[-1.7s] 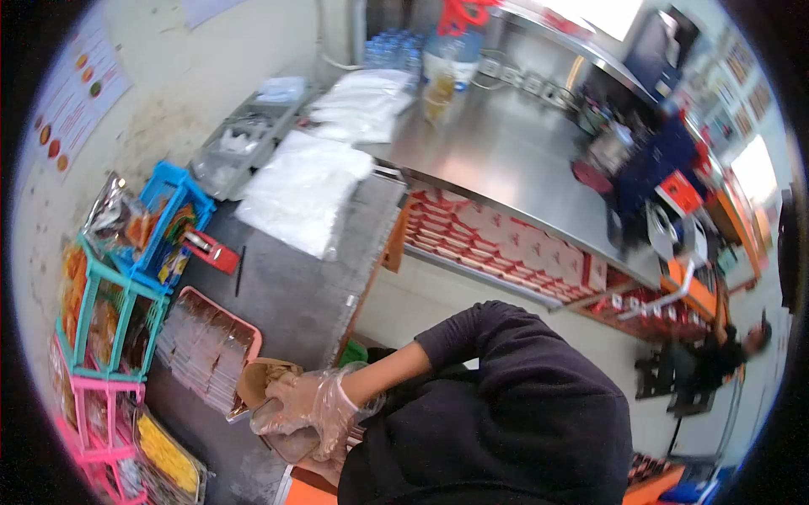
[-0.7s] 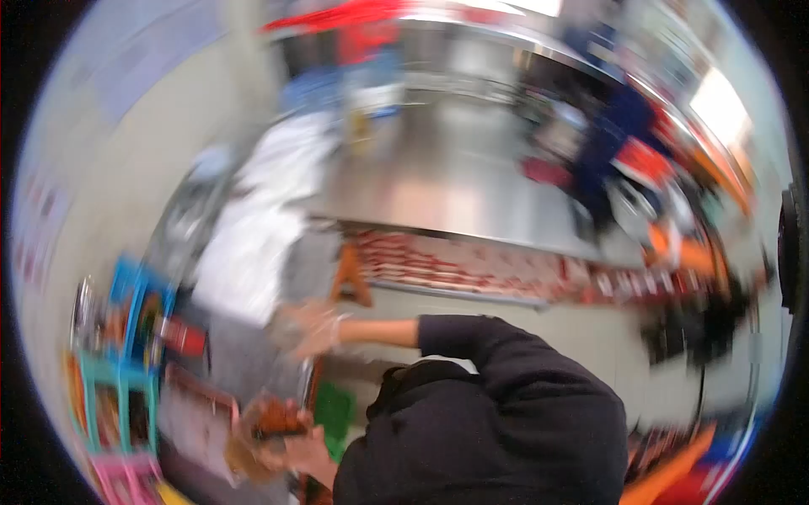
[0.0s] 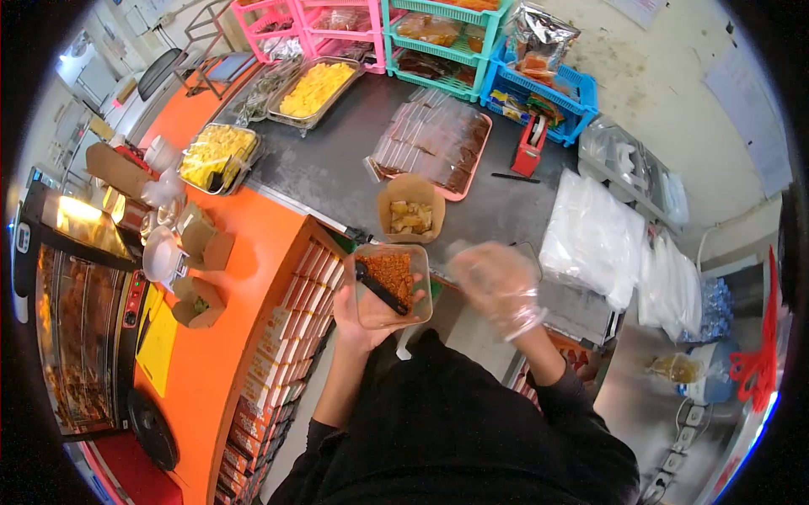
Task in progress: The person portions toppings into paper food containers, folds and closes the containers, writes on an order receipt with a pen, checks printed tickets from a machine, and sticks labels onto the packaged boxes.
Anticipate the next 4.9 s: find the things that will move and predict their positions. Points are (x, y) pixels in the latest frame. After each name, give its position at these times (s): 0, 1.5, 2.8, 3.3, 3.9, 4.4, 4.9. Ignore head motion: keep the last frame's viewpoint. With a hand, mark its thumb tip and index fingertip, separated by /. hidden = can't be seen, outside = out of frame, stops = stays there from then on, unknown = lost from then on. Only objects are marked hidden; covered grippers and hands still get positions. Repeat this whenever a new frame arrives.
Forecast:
clear plastic tub of red seasoning: (391, 285) (329, 184) (366, 190) (378, 201) (374, 193) (369, 192) (367, 183)
small black measuring spoon: (380, 289) (323, 152) (373, 176) (385, 186) (388, 184) (385, 179) (380, 192)
left hand: (343, 285)/(389, 250) (296, 173)/(346, 177) (327, 170)/(374, 179) (337, 180)/(383, 189) (335, 175)/(385, 186) (328, 176)/(374, 175) (334, 173)/(378, 171)
right hand: (459, 273)/(460, 257) (338, 166)/(342, 152) (395, 192)/(386, 182) (395, 181)/(405, 188) (388, 200)/(400, 204) (395, 174)/(404, 187) (392, 194)/(396, 191)

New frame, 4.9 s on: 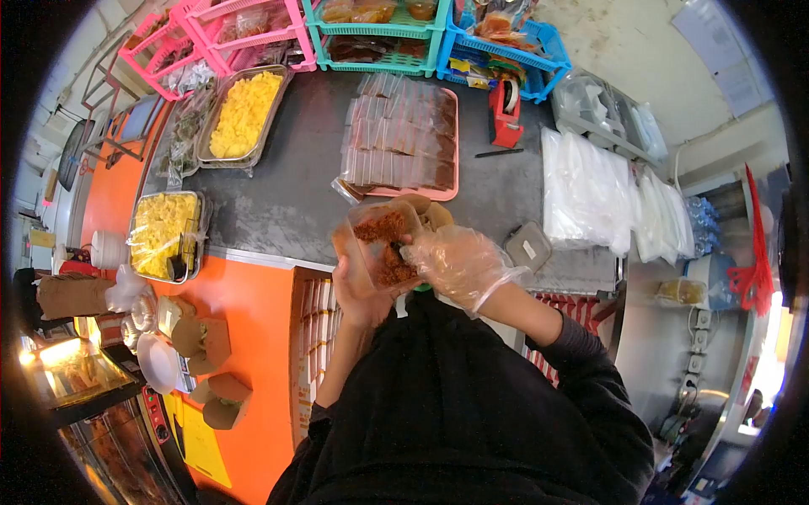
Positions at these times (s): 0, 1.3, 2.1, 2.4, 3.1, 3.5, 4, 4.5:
clear plastic tub of red seasoning: (380, 247) (365, 240) (289, 240) (293, 242) (334, 239) (376, 238) (393, 245) (380, 235)
small black measuring spoon: (401, 254) (397, 240) (428, 218) (433, 215) (419, 221) (402, 230) (403, 255) (409, 253)
left hand: (340, 256)/(381, 221) (310, 249)/(357, 212) (250, 260)/(272, 224) (254, 262)/(276, 227) (290, 254)/(323, 219) (319, 239)/(382, 220) (334, 236)/(398, 223) (336, 236)/(381, 209)
right hand: (418, 255)/(418, 246) (411, 233)/(409, 236) (441, 219)/(440, 222) (445, 216)/(445, 220) (439, 238)/(426, 218) (430, 247)/(417, 220) (439, 270)/(422, 256) (426, 242)/(422, 245)

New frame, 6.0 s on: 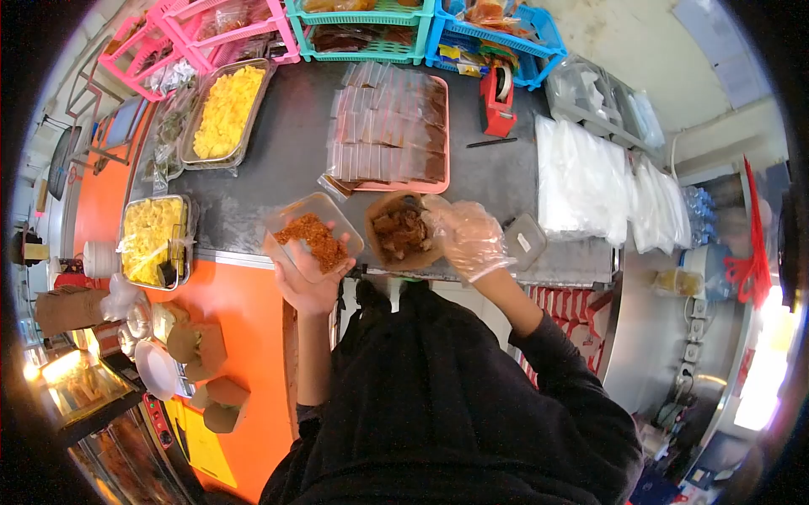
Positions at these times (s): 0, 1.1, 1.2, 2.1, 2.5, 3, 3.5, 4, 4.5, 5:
clear plastic tub of red seasoning: (312, 239) (361, 247) (346, 241) (376, 254) (360, 265) (418, 254) (445, 225) (587, 25) (534, 19) (534, 19)
grey square lid with white label: (525, 241) (525, 241) (525, 241) (525, 241) (519, 239) (462, 262) (449, 221) (588, 21) (534, 14) (534, 14)
small black measuring spoon: (417, 206) (390, 259) (414, 230) (370, 274) (369, 261) (404, 269) hidden hidden hidden hidden
left hand: (270, 256)/(297, 215) (320, 266)/(344, 215) (310, 266)/(330, 218) (320, 259)/(380, 228) (331, 266)/(388, 229) (377, 254)/(430, 229) (396, 220)/(451, 202) (361, 187)/(334, 166) (385, 241)/(355, 228) (371, 247)/(366, 240)
right hand: (435, 222)/(432, 207) (414, 250)/(412, 252) (433, 237)/(430, 235) (403, 272)/(390, 239) (508, 263)/(533, 211) (449, 310)/(462, 191) (503, 230)/(527, 157) (602, 28)/(590, 27) (542, 10)/(550, 6) (420, 232)/(412, 198)

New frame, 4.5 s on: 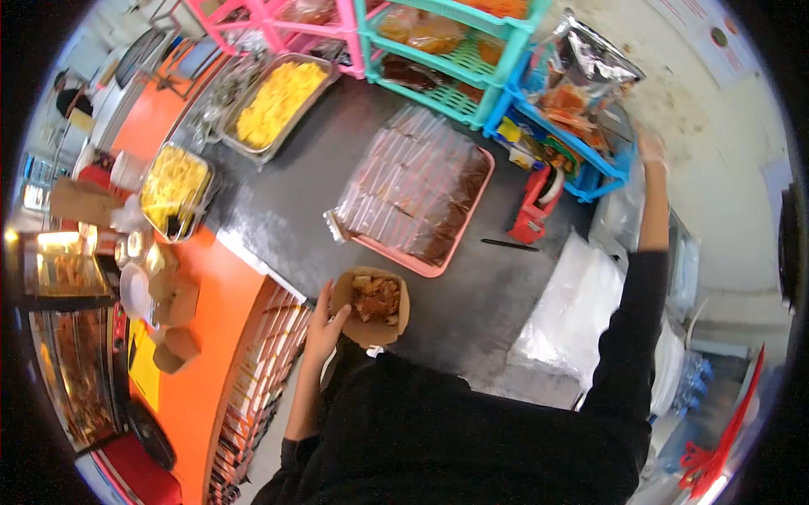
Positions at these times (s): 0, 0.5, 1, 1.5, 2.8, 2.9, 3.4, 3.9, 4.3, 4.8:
brown paper box of red-seasoned chicken: (372, 306) (348, 318) (245, 374) (178, 430) (138, 426) (137, 426) (141, 422) (152, 417) (144, 421) (145, 419)
left hand: (348, 306)/(331, 280) (334, 306)/(338, 294) (255, 363)/(266, 344) (200, 426)/(214, 408) (164, 428)/(174, 414) (159, 428)/(169, 415) (161, 422)/(173, 408) (169, 422)/(177, 406) stops
right hand: (627, 122)/(640, 119) (377, 318)/(392, 279) (290, 343)/(290, 333) (201, 413)/(204, 397) (154, 409)/(162, 406) (155, 406)/(164, 402) (158, 402)/(166, 397) (177, 397)/(181, 392) (162, 401)/(172, 401) (161, 400)/(169, 400)

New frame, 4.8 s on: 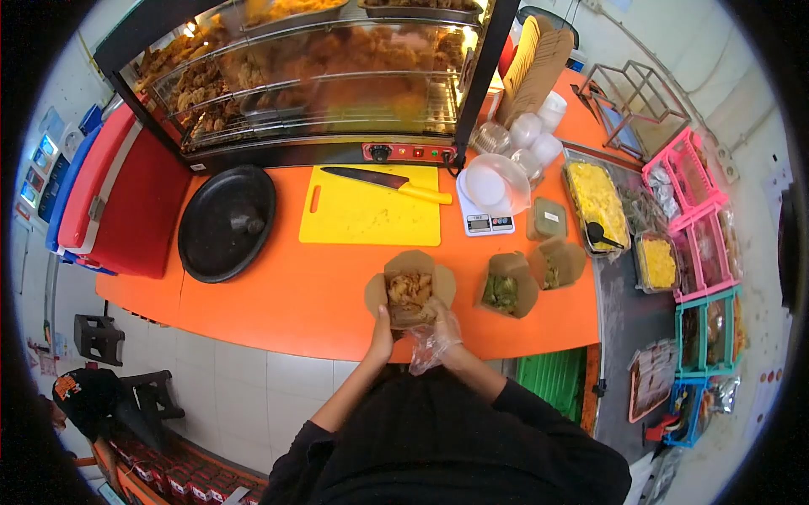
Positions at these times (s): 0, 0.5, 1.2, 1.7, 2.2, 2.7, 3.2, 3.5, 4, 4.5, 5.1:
brown paper box of red-seasoned chicken: (410, 290) (409, 283) (420, 292) (416, 293) (415, 292) (418, 288) (420, 290) (427, 300) stops
right hand: (434, 297)/(421, 299) (436, 291)/(422, 289) (447, 299)/(436, 293) (445, 293)/(434, 286) (440, 297)/(431, 290) (439, 297)/(429, 297) (444, 299)/(432, 296) (446, 307)/(436, 302) stops

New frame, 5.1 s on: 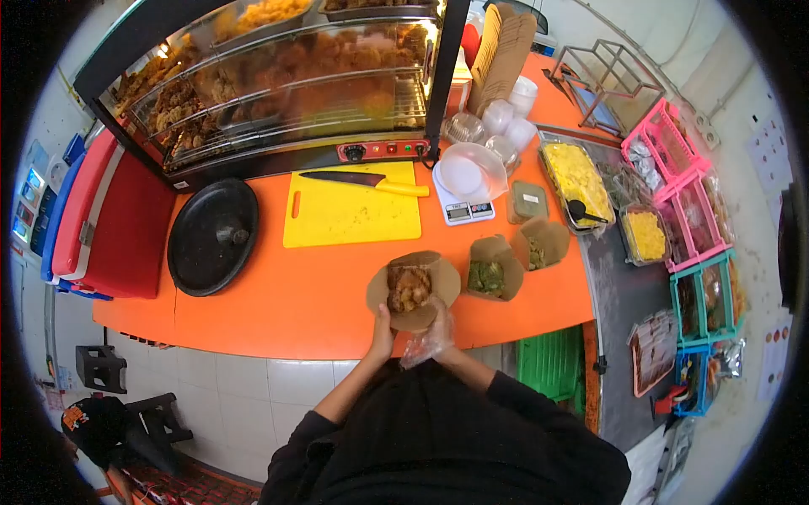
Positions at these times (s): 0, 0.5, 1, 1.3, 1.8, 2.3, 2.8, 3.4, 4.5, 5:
brown paper box of red-seasoned chicken: (412, 290) (410, 287) (467, 304) (573, 303) (550, 292) stops
brown paper box of green-seasoned chicken: (493, 269) (493, 269) (493, 269) (493, 269) (486, 273) (449, 289) (440, 289) (450, 288) (442, 298) (440, 299)
left hand: (378, 301)/(396, 292) (378, 299)/(393, 290) (374, 312)/(385, 285) (448, 281)/(441, 264) (462, 270)/(456, 268) (432, 295)/(419, 277) (417, 303)/(408, 289) (422, 290)/(430, 288) (411, 301)/(421, 298) (409, 302)/(420, 301)
right hand: (434, 297)/(425, 293) (433, 294)/(423, 291) (496, 318)/(488, 301) (585, 316)/(576, 316) (553, 312)/(566, 300) (461, 307)/(462, 293) (454, 310)/(457, 299) (466, 300)/(462, 307) (460, 310)/(458, 311) (460, 310)/(447, 313)

